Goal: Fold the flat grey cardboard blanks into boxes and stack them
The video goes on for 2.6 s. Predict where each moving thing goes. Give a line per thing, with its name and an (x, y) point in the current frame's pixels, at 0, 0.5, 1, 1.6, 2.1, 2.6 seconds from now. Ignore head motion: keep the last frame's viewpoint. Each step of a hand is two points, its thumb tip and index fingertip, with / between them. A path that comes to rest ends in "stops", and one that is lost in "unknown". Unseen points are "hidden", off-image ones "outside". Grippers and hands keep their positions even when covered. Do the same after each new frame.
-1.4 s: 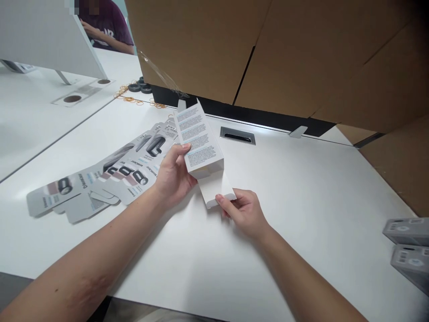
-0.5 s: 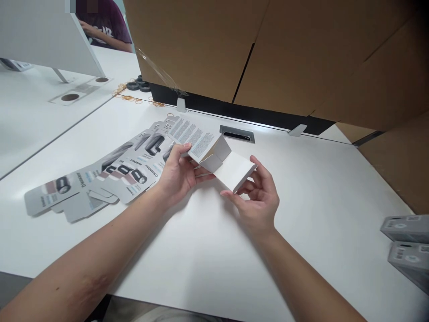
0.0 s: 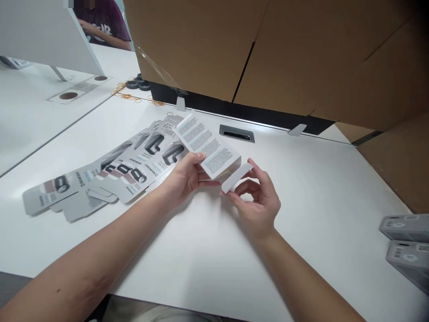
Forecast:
left hand: (209, 151)/(218, 152) (211, 152)/(220, 153) (212, 152)/(220, 153) (215, 154)/(219, 149) (222, 163)/(220, 155) (216, 158)/(224, 156)
right hand: (224, 188)/(250, 160) (224, 184)/(247, 158) (225, 188)/(245, 158) (235, 181)/(249, 159) (235, 181)/(251, 155) (229, 189)/(251, 156)

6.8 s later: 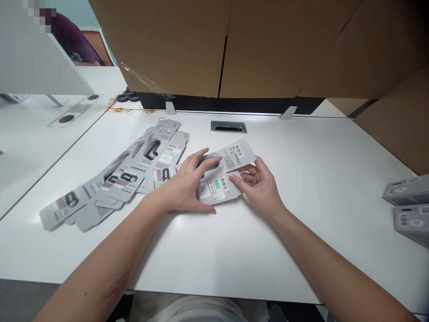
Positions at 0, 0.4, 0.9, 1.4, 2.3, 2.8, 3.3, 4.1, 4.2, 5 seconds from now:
grey printed cardboard box blank: (200, 175) (204, 177) (207, 177) (208, 177) (209, 173) (210, 171) (208, 175) (206, 175) (206, 175) (205, 159)
left hand: (214, 212)/(222, 158) (213, 211)/(219, 151) (214, 210)/(223, 154) (214, 208)/(224, 156) (212, 198)/(225, 156) (216, 188)/(225, 155) (217, 179)/(228, 169) (195, 169)/(206, 167) (195, 168)/(207, 167) (191, 135)/(209, 145)
right hand: (228, 174)/(235, 160) (232, 177)/(229, 173) (249, 184)/(229, 183) (255, 187)/(238, 193) (233, 188)/(232, 180) (224, 193)/(235, 181) (235, 184)/(236, 169) (238, 186)/(233, 175) (241, 184)/(234, 174) (244, 179)/(238, 167)

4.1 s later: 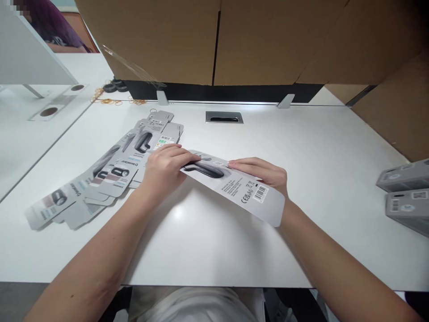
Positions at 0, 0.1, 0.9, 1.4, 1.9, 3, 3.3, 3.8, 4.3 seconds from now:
grey printed cardboard box blank: (200, 167) (200, 167) (197, 150) (191, 153) (202, 161) (214, 150) (197, 151) (199, 153) (207, 157)
left hand: (189, 162)/(200, 160) (188, 161)/(201, 159) (181, 124)/(202, 136) (192, 135)/(196, 138) (211, 147)/(216, 147) (211, 146)/(212, 148) (192, 132)/(198, 140) (194, 132)/(206, 143) (203, 141)/(215, 150)
right hand: (233, 178)/(227, 166) (236, 176)/(229, 165) (239, 171)/(232, 158) (220, 195)/(216, 173) (216, 192)/(221, 158) (239, 170)/(229, 155) (224, 182)/(221, 156) (218, 195)/(219, 175) (223, 186)/(220, 192)

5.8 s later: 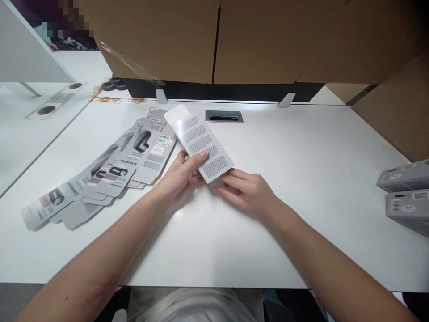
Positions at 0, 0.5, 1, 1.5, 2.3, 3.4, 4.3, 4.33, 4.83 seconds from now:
grey printed cardboard box blank: (202, 148) (172, 128) (178, 130) (175, 130) (184, 136) (197, 144) (202, 149) stops
left hand: (211, 148)/(202, 147) (180, 126)/(183, 125) (190, 132)/(193, 127) (185, 130)/(190, 128) (195, 137)/(199, 138) (206, 143)/(218, 148) (218, 153)/(219, 152) (218, 152)/(219, 152) (212, 148)/(215, 154)
right hand: (217, 187)/(213, 184) (225, 168)/(236, 171) (228, 165)/(242, 182) (231, 163)/(239, 181) (229, 167)/(234, 194) (219, 182)/(241, 142) (218, 183)/(236, 143) (218, 183)/(236, 143) (225, 178)/(225, 160)

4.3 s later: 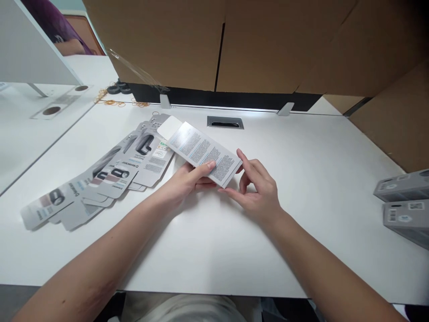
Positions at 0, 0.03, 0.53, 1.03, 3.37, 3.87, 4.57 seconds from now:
grey printed cardboard box blank: (146, 154) (146, 154) (146, 154) (146, 154) (147, 153) (164, 151) (194, 164)
grey printed cardboard box blank: hidden hidden hidden hidden hidden (160, 129) (202, 126)
left hand: (220, 158)/(221, 157) (219, 158)/(220, 157) (215, 154)/(217, 159) (219, 160)/(211, 155) (179, 165)/(160, 139) (186, 169)/(177, 151) (199, 189)/(198, 166)
right hand: (219, 187)/(238, 149) (218, 188)/(237, 149) (226, 183)/(227, 166) (224, 185)/(226, 175) unknown

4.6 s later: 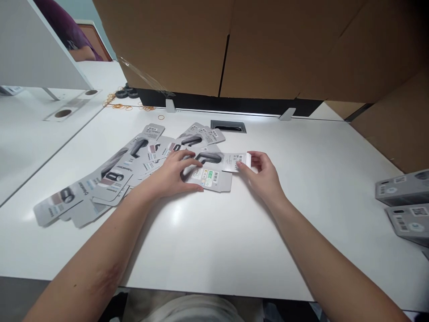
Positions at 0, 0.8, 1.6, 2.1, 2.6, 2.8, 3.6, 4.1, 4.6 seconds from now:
grey printed cardboard box blank: (200, 166) (215, 152) (221, 139) (187, 161) (180, 164) (181, 160) (186, 151) (182, 140) (183, 141)
left hand: (203, 191)/(202, 168) (205, 172)/(201, 161) (210, 173)/(206, 166) unknown
right hand: (235, 161)/(246, 155) (243, 155)/(246, 155) (257, 149)/(255, 152) (240, 160)/(237, 167) (231, 164)/(229, 173) (229, 164)/(226, 172) (206, 200)/(202, 179) (215, 181)/(221, 153) (235, 162)/(239, 156)

